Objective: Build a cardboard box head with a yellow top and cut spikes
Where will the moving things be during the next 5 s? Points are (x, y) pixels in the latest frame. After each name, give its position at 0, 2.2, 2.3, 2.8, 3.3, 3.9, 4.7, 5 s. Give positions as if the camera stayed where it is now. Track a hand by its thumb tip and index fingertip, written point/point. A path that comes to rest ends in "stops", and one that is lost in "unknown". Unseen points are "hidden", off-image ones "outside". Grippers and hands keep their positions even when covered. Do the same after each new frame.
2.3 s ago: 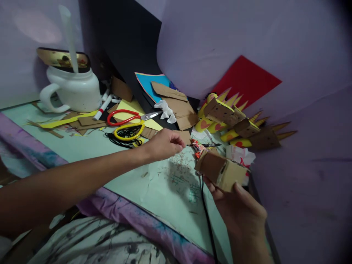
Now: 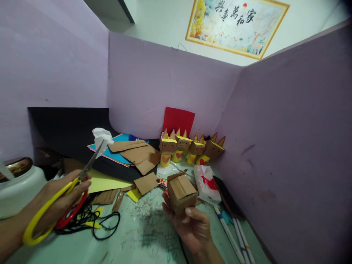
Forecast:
small cardboard box: (182, 193) (177, 203) (177, 202) (172, 211) (168, 210) (202, 205) (166, 214) (156, 217)
red and yellow scissors: (71, 191) hidden hidden (137, 211) (102, 202) (106, 218) (92, 207) (92, 207)
right hand: (187, 212)/(183, 191) (183, 222)/(178, 200) (182, 222)/(176, 199) (179, 232)/(169, 204) (173, 226)/(168, 196) (204, 213)/(200, 195) (168, 227)/(171, 198) (155, 235)/(156, 203)

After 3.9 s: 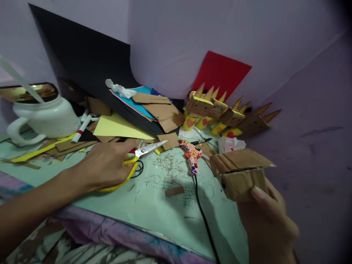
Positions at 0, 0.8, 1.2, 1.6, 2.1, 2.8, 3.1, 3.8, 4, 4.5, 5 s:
small cardboard box: (242, 175) (192, 171) (180, 171) (177, 171) (178, 171) (178, 173) (178, 173) (178, 173) (177, 173) stops
red and yellow scissors: (131, 159) (117, 148) stops
left hand: (132, 152)/(135, 144) (151, 180)/(151, 184) (170, 177)/(183, 151) (166, 176)/(180, 155) (164, 182)/(180, 146) (165, 177)/(190, 159) (165, 176)/(190, 160) (165, 177)/(192, 161) (168, 180)/(191, 162) (165, 178)/(190, 162) (171, 164)/(178, 134)
right hand: (246, 184)/(239, 165) (193, 182)/(198, 159) (178, 184)/(181, 159) stops

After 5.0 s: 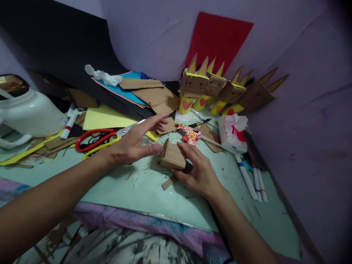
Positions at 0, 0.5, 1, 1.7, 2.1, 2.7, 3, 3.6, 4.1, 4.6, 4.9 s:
small cardboard box: (172, 156) (172, 156) (171, 156) (178, 161) (201, 142) (176, 141) (179, 155) (173, 158) (173, 158) (176, 147) (184, 148)
left hand: (164, 148)/(169, 115) (156, 129)/(162, 126) (155, 131)/(161, 129) (153, 131)/(159, 130) (168, 149)/(169, 132) (166, 156)/(171, 134) (169, 165)/(178, 148) (168, 167)/(177, 162) (168, 166)/(176, 161) (169, 141)/(166, 132) (175, 150)/(171, 133)
right hand: (175, 168)/(175, 144) (175, 168)/(175, 144) (175, 168)/(174, 144) (182, 173)/(180, 149) (205, 150)/(195, 131) (194, 158)/(197, 133) (188, 163)/(189, 153) (182, 169)/(177, 162) (179, 168)/(184, 150) (175, 176)/(191, 133) (181, 161)/(194, 133)

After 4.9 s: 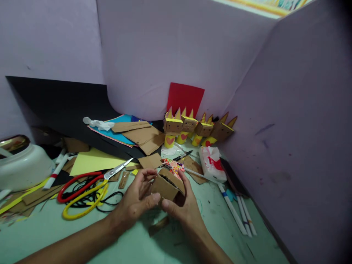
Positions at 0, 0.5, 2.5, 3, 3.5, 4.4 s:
small cardboard box: (167, 187) (167, 189) (179, 176) (177, 175) (185, 174) (179, 177)
red and yellow scissors: (96, 187) (96, 187) hidden (84, 137) (144, 177) (143, 178)
left hand: (158, 191)/(155, 172) (151, 184)/(150, 169) unknown
right hand: (163, 201)/(176, 170) (165, 201)/(164, 178) (184, 180)/(182, 168) (183, 179)/(183, 170) (190, 176)/(193, 168) (179, 183)/(187, 170)

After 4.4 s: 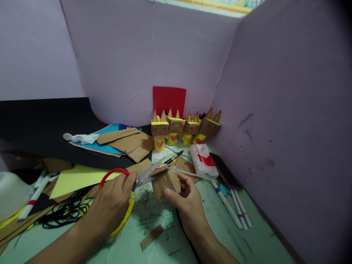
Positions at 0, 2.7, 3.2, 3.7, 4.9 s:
small cardboard box: (166, 182) (165, 186) (169, 183) (157, 188) (140, 193)
red and yellow scissors: (131, 189) (123, 197) hidden hidden (84, 195)
left hand: (124, 190)/(135, 177) (119, 196)/(133, 184) unknown
right hand: (165, 189)/(175, 174) (160, 197)/(174, 174) (172, 198)/(174, 171) (159, 207)/(162, 174) (167, 187)/(171, 180)

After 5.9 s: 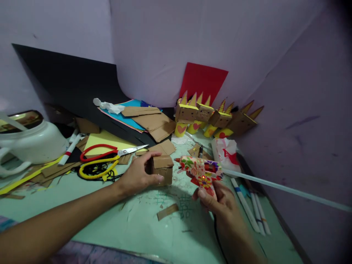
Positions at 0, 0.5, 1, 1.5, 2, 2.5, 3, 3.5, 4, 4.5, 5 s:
floral hot glue gun: (201, 173) (195, 180) (194, 180) (195, 180) (196, 180) (196, 179) (196, 179) (201, 178) (201, 176) (200, 179) (199, 180)
left hand: (164, 179)/(161, 155) (162, 175)/(159, 151) (161, 175)/(159, 151) (162, 174)/(159, 151) (162, 174)/(159, 150) (162, 174)/(158, 149) (163, 175)/(160, 150) (153, 176)/(164, 154) (157, 179)/(167, 155) stops
right hand: (200, 189)/(194, 185) (192, 195)/(188, 181) (191, 195)/(188, 188) (192, 195)/(190, 191) (193, 194)/(190, 191) (193, 193)/(192, 189) (194, 192)/(190, 189) (198, 196)/(192, 187) (199, 194)/(195, 188) (198, 194)/(194, 190) (197, 197)/(193, 194)

